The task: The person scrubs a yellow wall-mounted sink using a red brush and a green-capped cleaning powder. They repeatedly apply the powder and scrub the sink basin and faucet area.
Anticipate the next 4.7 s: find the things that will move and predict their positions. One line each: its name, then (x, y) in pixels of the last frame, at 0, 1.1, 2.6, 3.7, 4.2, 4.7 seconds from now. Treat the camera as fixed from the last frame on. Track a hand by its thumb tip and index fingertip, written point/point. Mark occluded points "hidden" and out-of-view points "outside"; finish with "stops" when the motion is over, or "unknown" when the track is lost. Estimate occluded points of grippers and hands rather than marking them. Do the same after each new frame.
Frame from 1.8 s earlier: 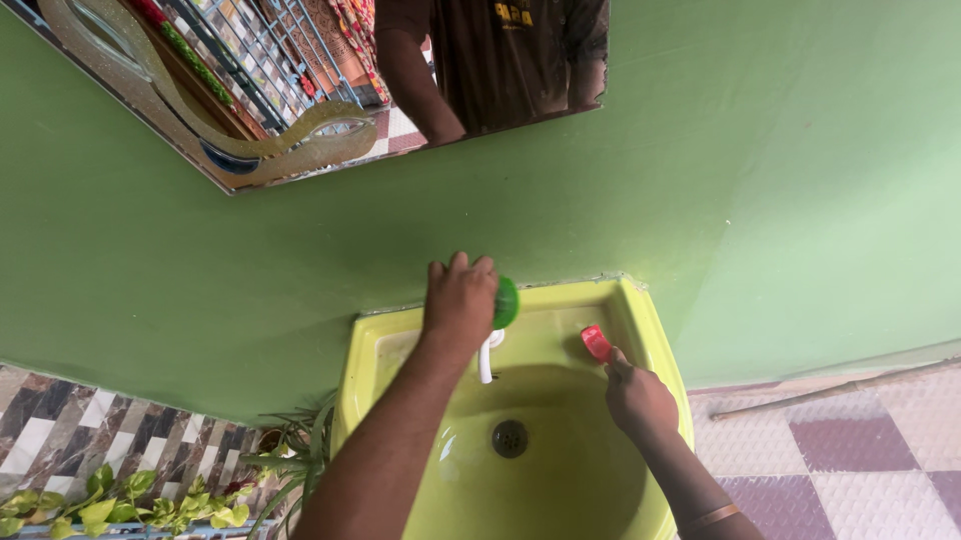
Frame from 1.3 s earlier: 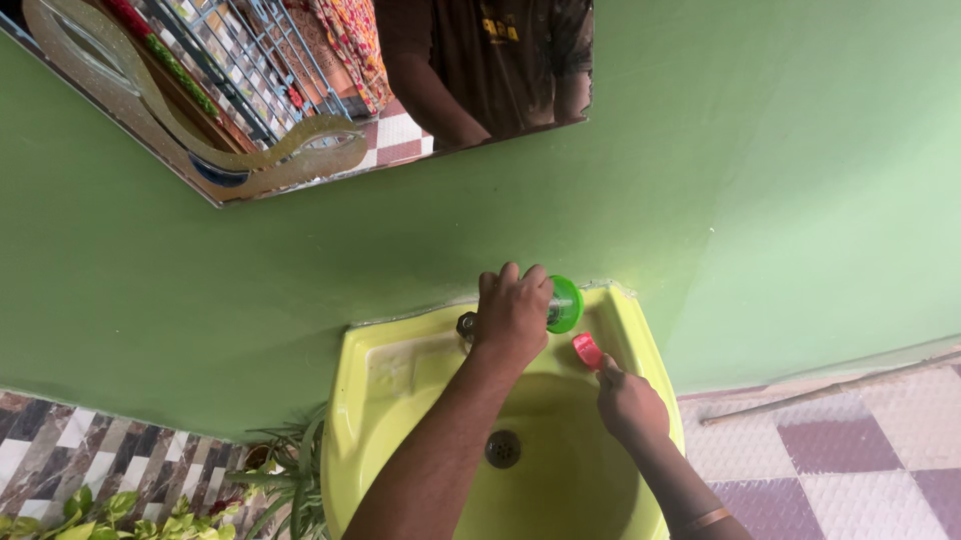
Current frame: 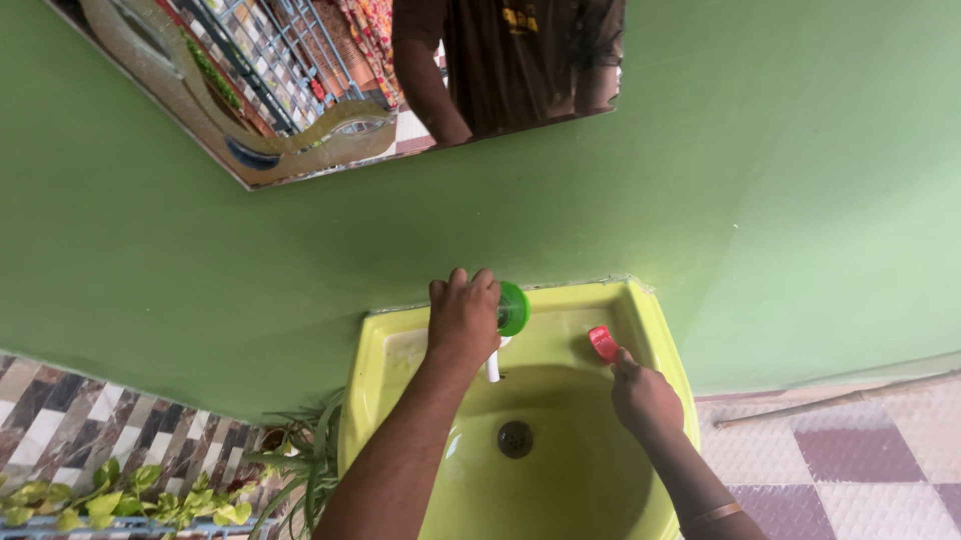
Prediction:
clear bottle with green cap: (491, 306) (576, 288) (413, 360) (420, 347) stops
red scrub brush: (619, 360) (624, 360) (551, 329) (625, 343) (564, 339) (568, 375)
left hand: (484, 327)/(490, 304) (566, 290)/(574, 288) (441, 363)/(409, 349) (448, 355)/(424, 355) stops
right hand: (618, 368)/(618, 349) (622, 367)/(623, 350) (551, 336)/(549, 320) (617, 350)/(618, 344) (553, 344)/(551, 331) (570, 381)/(569, 376)

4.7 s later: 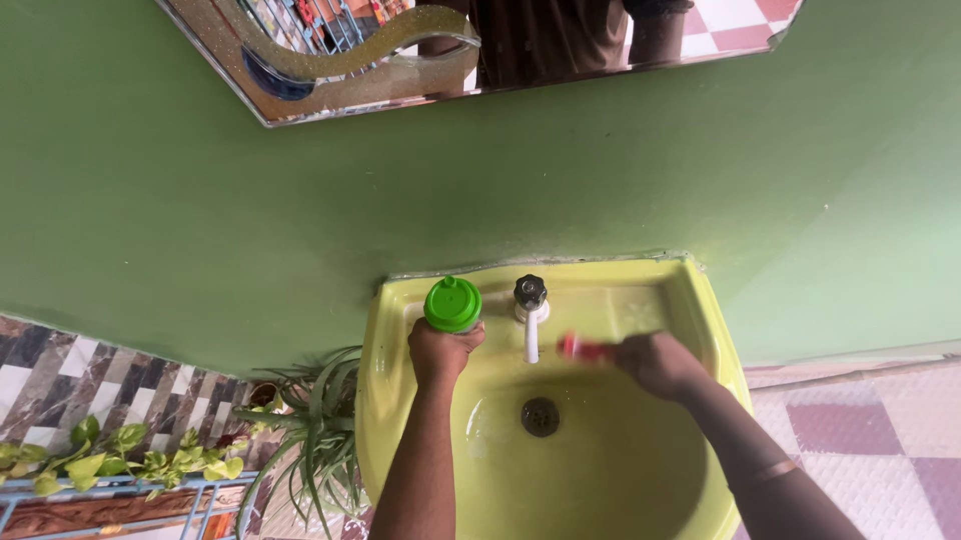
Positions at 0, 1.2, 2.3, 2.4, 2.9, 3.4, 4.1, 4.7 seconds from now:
red scrub brush: (610, 353) (608, 385) (673, 320) (649, 315) (658, 320) (637, 380) (644, 392) (672, 411)
right hand: (613, 359)/(609, 354) (606, 381)/(603, 383) (668, 321)/(666, 312) (640, 321)/(637, 316) (649, 326)/(639, 316) (636, 382)/(626, 380) (646, 404)/(632, 386) (668, 410)/(639, 395)

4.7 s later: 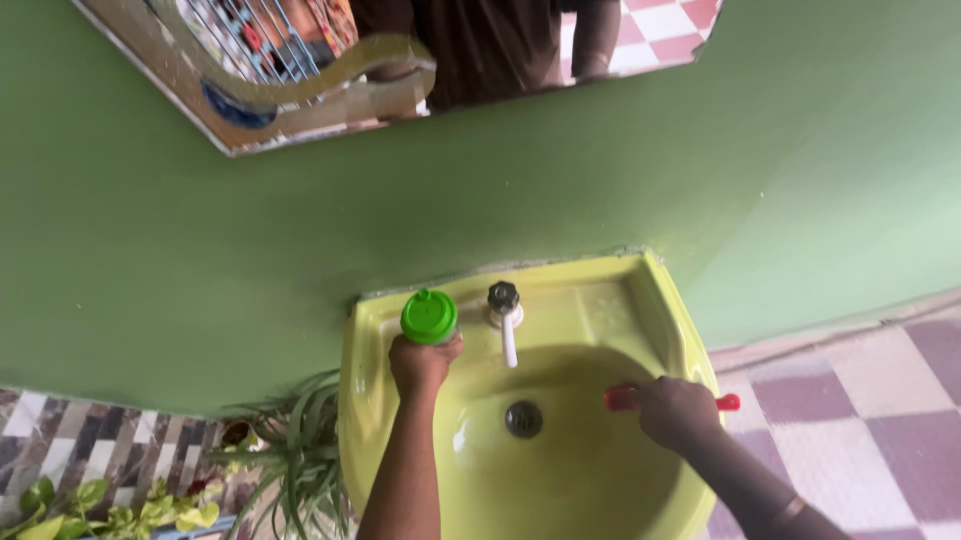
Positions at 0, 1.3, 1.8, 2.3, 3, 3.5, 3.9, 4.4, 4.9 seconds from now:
clear bottle with green cap: (428, 327) (429, 321) (427, 319) (426, 320) (428, 319) (455, 299) (484, 295) (491, 295) (497, 310)
red scrub brush: (655, 399) (624, 369) (630, 395) (639, 308) (643, 382) (653, 366) (647, 350) (627, 303) (576, 293)
left hand: (461, 339)/(436, 342) (458, 335)/(433, 336) (458, 333)/(434, 332) (457, 334)/(433, 333) (457, 329)/(433, 325) (461, 323)/(435, 303) (476, 317)/(460, 292) (497, 318)/(468, 294) (494, 334)/(474, 318)
right hand: (651, 399)/(622, 388) (621, 386)/(605, 379) (624, 393)/(608, 388) (638, 310)/(637, 306) (648, 398)/(643, 371) (656, 382)/(653, 357) (652, 367)/(647, 342) (629, 314)/(621, 289) (584, 310)/(562, 288)

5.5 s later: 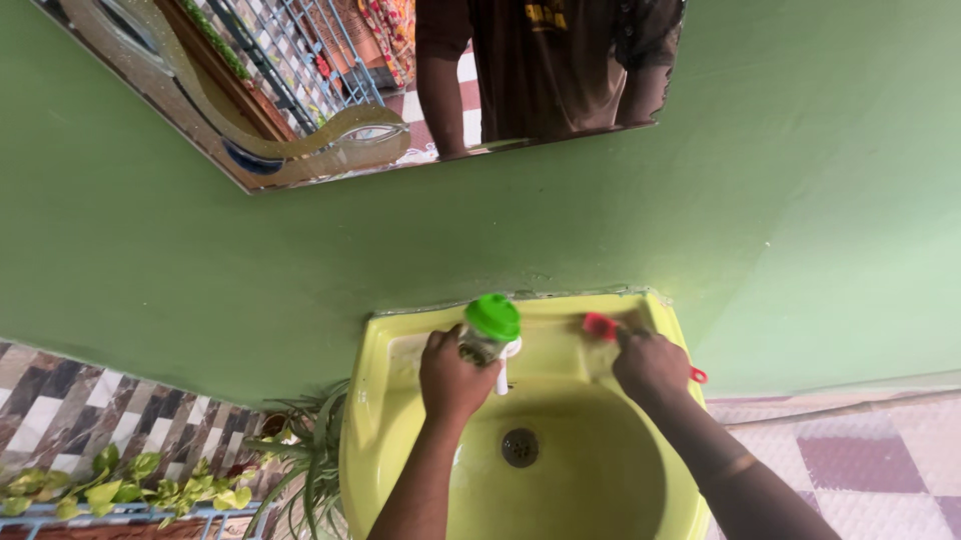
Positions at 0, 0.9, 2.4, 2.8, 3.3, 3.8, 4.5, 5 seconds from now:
clear bottle with green cap: (485, 333) (526, 335) (636, 375) (632, 332) (621, 331) (604, 350) (637, 412) (639, 412)
red scrub brush: (632, 342) (668, 353) (741, 359) (743, 369) (741, 367) (734, 366) (746, 370) (747, 371)
left hand: (497, 360)/(468, 329) (513, 363)/(503, 325) (623, 392)/(614, 374) (625, 355)/(611, 331) (611, 346)/(603, 327) (592, 369)/(584, 351) (620, 419)/(618, 413) (622, 415)/(617, 405)
right hand: (630, 344)/(620, 333) (671, 359)/(664, 342) (746, 365)/(737, 348) (747, 374)/(737, 358) (744, 372)/(735, 357) (736, 372)/(726, 355) (749, 377)/(738, 359) (749, 377)/(738, 359)

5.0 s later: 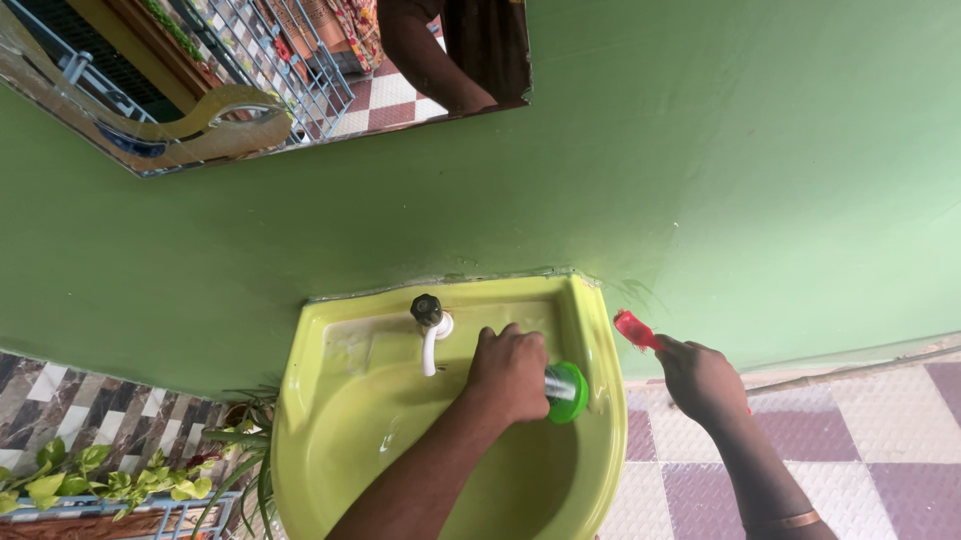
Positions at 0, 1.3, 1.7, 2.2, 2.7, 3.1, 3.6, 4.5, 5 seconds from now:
clear bottle with green cap: (547, 387) (567, 266) (571, 296) (568, 259) (588, 262) (588, 262) (569, 290) (577, 340) (567, 295)
red scrub brush: (662, 348) (676, 355) (634, 395) (617, 338) (632, 367) (617, 326) (631, 381) (635, 423) (604, 308)
left hand: (530, 391)/(527, 381) (579, 263)/(572, 264) (582, 299)/(575, 299) (578, 274)/(575, 268) (602, 275)/(599, 272) (604, 270)/(597, 268) (578, 287)/(574, 288) (587, 341)/(583, 339) (572, 286)/(571, 288)
right hand: (662, 354)/(656, 337) (676, 359)/(670, 343) (639, 411)/(636, 379) (619, 343)/(614, 332) (636, 376)/(634, 360) (617, 332)/(614, 317) (638, 387)/(628, 374) (640, 439)/(633, 408) (606, 323)/(601, 306)

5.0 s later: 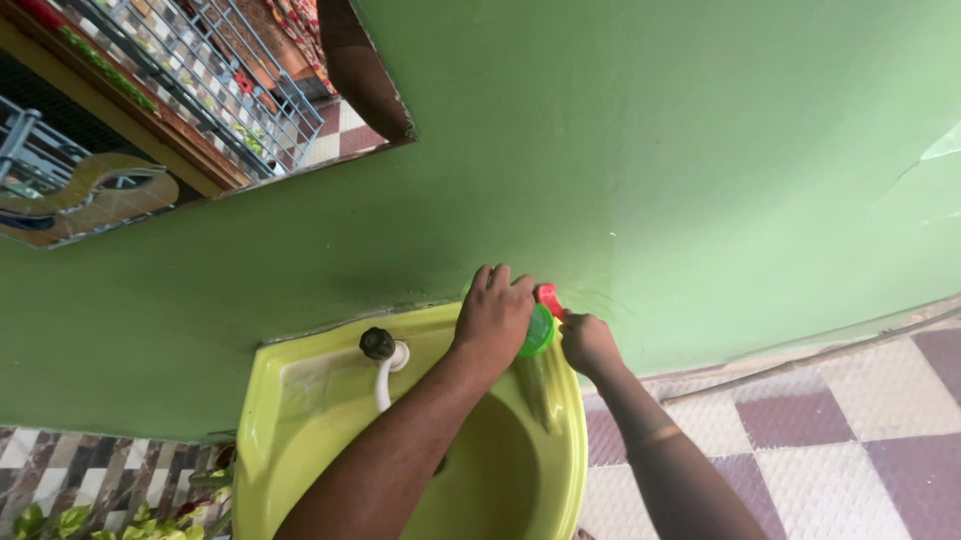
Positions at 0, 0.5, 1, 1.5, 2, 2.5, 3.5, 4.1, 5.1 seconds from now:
clear bottle with green cap: (512, 315) (519, 327) (506, 379) (470, 407) (413, 410) (331, 416) (450, 480) (456, 507) outside
red scrub brush: (563, 316) (587, 405) (595, 396) (583, 440) (509, 416) (532, 457) (569, 499) (571, 484) outside
left hand: (515, 305)/(516, 307) (521, 318)/(519, 320) (504, 370)/(504, 372) (459, 389)/(460, 392) (410, 438)/(391, 400) (350, 439)/(324, 412) (426, 476)/(433, 469) (444, 516)/(446, 494) outside
right hand: (566, 332)/(561, 314) (587, 417)/(580, 391) (596, 413)/(589, 384) (580, 461)/(582, 433) (515, 442)/(511, 400) (531, 474)/(532, 445) (566, 516)/(572, 481) (574, 509)/(572, 479) outside/(556, 537)

